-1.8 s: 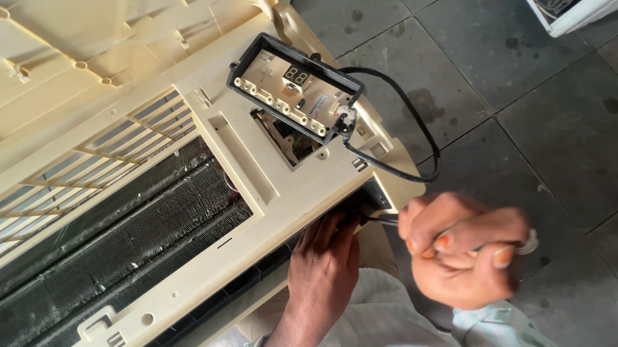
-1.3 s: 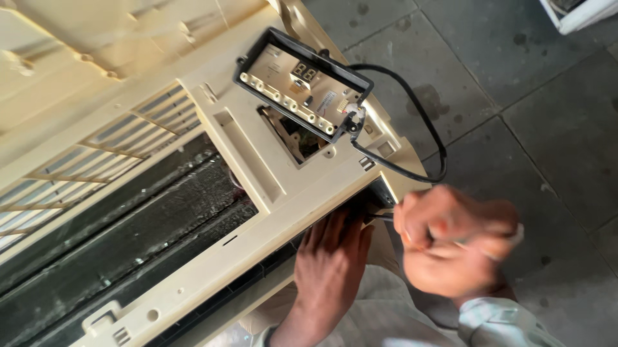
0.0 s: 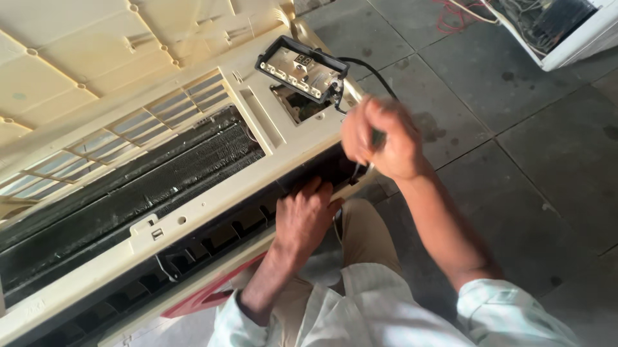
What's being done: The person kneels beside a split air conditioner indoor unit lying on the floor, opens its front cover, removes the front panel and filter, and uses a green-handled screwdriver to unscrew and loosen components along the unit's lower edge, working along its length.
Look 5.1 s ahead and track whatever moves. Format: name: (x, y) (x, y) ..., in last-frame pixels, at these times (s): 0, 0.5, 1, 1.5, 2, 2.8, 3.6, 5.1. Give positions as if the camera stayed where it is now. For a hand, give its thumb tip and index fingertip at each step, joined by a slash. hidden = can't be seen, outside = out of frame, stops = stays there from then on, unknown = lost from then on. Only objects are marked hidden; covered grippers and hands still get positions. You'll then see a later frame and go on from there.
green-handled screwdriver: (372, 147) (375, 154) (378, 162) (381, 170) hidden hidden (385, 169) (361, 154)
left hand: (341, 203)/(325, 197) (339, 209)/(319, 203) (325, 212)/(321, 209) (315, 218)/(318, 208) (337, 207)/(320, 199) (339, 212)/(317, 214) (333, 218)/(317, 217) (323, 213)/(321, 207)
right hand: (381, 112)/(373, 141) (403, 144)/(387, 167) (400, 154)/(378, 178) (398, 151)/(380, 184) (383, 146)/(365, 178) (400, 163)/(373, 181) (418, 170)/(396, 194) (380, 164)/(359, 179)

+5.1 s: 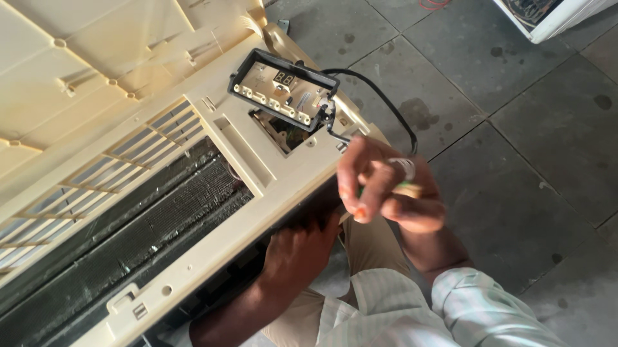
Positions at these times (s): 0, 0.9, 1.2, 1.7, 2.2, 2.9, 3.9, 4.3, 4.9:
green-handled screwdriver: (372, 190) (392, 195) (390, 193) (388, 192) (386, 190) hidden hidden (364, 208) (372, 190)
left hand: (327, 230)/(323, 224) (321, 234)/(326, 218) (318, 241)/(325, 225) (322, 242)/(332, 223) (332, 231)/(325, 219) (334, 234)/(312, 232) (335, 232)/(313, 233) (336, 232)/(314, 233) (335, 233)/(316, 229)
right hand: (398, 204)/(373, 218) (405, 205)/(401, 219) (400, 184)/(407, 208) (385, 162)/(385, 195) (421, 173)/(394, 182) (410, 176)/(386, 196) (386, 165)/(371, 190) (388, 182)/(366, 194) (418, 184)/(420, 201)

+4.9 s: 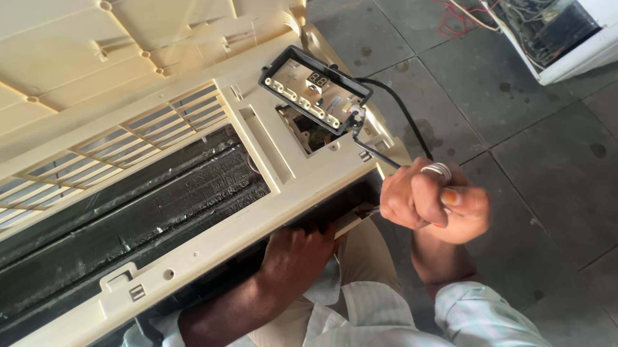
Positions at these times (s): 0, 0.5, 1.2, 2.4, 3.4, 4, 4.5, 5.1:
green-handled screwdriver: (400, 199) (407, 186) hidden (389, 185) (400, 198) (378, 193) (378, 188) (373, 192)
left hand: (340, 238)/(321, 231) (337, 239)/(324, 221) (341, 235)/(318, 232) (340, 232)/(316, 230) (342, 225)/(330, 214) (365, 191)/(366, 183) (370, 192)/(375, 183) (367, 197)/(370, 185)
right hand: (446, 199)/(441, 216) (444, 177)/(409, 170) (433, 206)/(429, 212) (417, 152)/(386, 163) (433, 187)/(396, 178) (370, 159)/(379, 164) (404, 189)/(372, 187) (397, 196)/(372, 193)

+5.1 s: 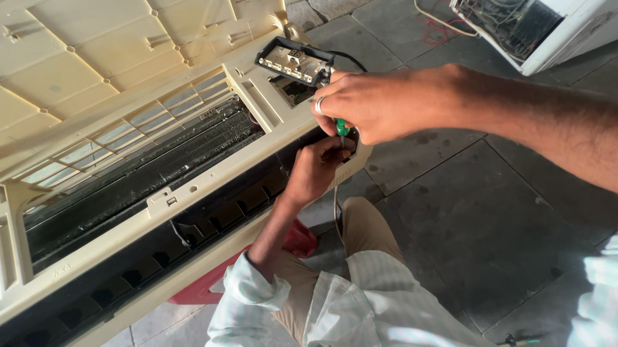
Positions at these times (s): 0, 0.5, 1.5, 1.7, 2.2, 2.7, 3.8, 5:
green-handled screwdriver: (342, 128) (346, 134) (350, 143) (355, 136) hidden hidden (360, 151) (360, 125)
left hand: (349, 153)/(350, 143) (350, 156)/(346, 149) (353, 175)/(337, 166) (353, 174)/(336, 165) (352, 178)/(335, 167) (345, 191)/(338, 171) (349, 207)/(337, 179) (350, 181)/(338, 162)
right hand: (360, 129)/(341, 129) (364, 135)/(344, 132) (369, 138)/(353, 132) (359, 128)/(344, 102) (374, 132)/(353, 112) (391, 159)/(369, 148) (386, 180)/(349, 153) (368, 158)/(355, 152)

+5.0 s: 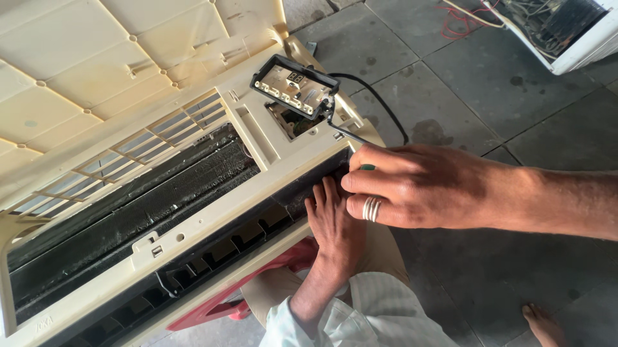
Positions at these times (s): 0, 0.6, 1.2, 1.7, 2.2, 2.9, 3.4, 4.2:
green-handled screwdriver: (367, 169) (373, 176) (373, 193) (395, 194) (398, 190) (397, 184) (378, 181) (374, 179)
left hand: (356, 205)/(344, 183) (357, 207)/(339, 188) (361, 206)/(339, 194) (358, 205)/(338, 190) (355, 202)/(334, 192) (354, 215)/(339, 196) (357, 215)/(339, 202) (357, 219)/(340, 205)
right hand: (375, 208)/(360, 200) (396, 190)/(358, 176) (409, 215)/(399, 196) (433, 233)/(410, 200) (428, 225)/(412, 197) (420, 215)/(412, 192) (396, 211)/(387, 183) (383, 207)/(388, 174)

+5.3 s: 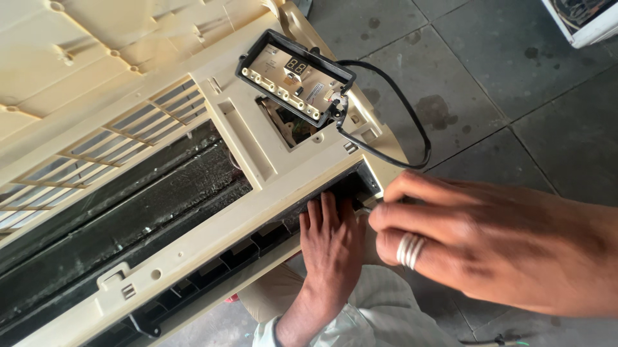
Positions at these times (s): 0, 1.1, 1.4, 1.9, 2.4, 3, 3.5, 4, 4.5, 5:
green-handled screwdriver: (377, 204) (382, 203) (382, 199) (402, 199) (408, 214) (380, 207) (408, 219) (445, 230) (413, 195) (408, 191)
left hand: (357, 223)/(342, 198) (371, 185)/(343, 180) (380, 184)/(345, 180) (368, 191)/(343, 176) (365, 195)/(344, 177) (358, 215)/(344, 192) (354, 223)/(348, 205) (356, 222)/(351, 199) (353, 226)/(349, 203) (354, 226)/(352, 209)
right hand: (431, 262)/(391, 232) (435, 205)/(423, 218) (431, 204)/(419, 214) (466, 210)/(436, 215) (440, 229)/(434, 222) (387, 215)/(396, 201) (417, 232)/(427, 220) (463, 239)/(478, 231) (424, 189)/(443, 174) (422, 182)/(438, 164)

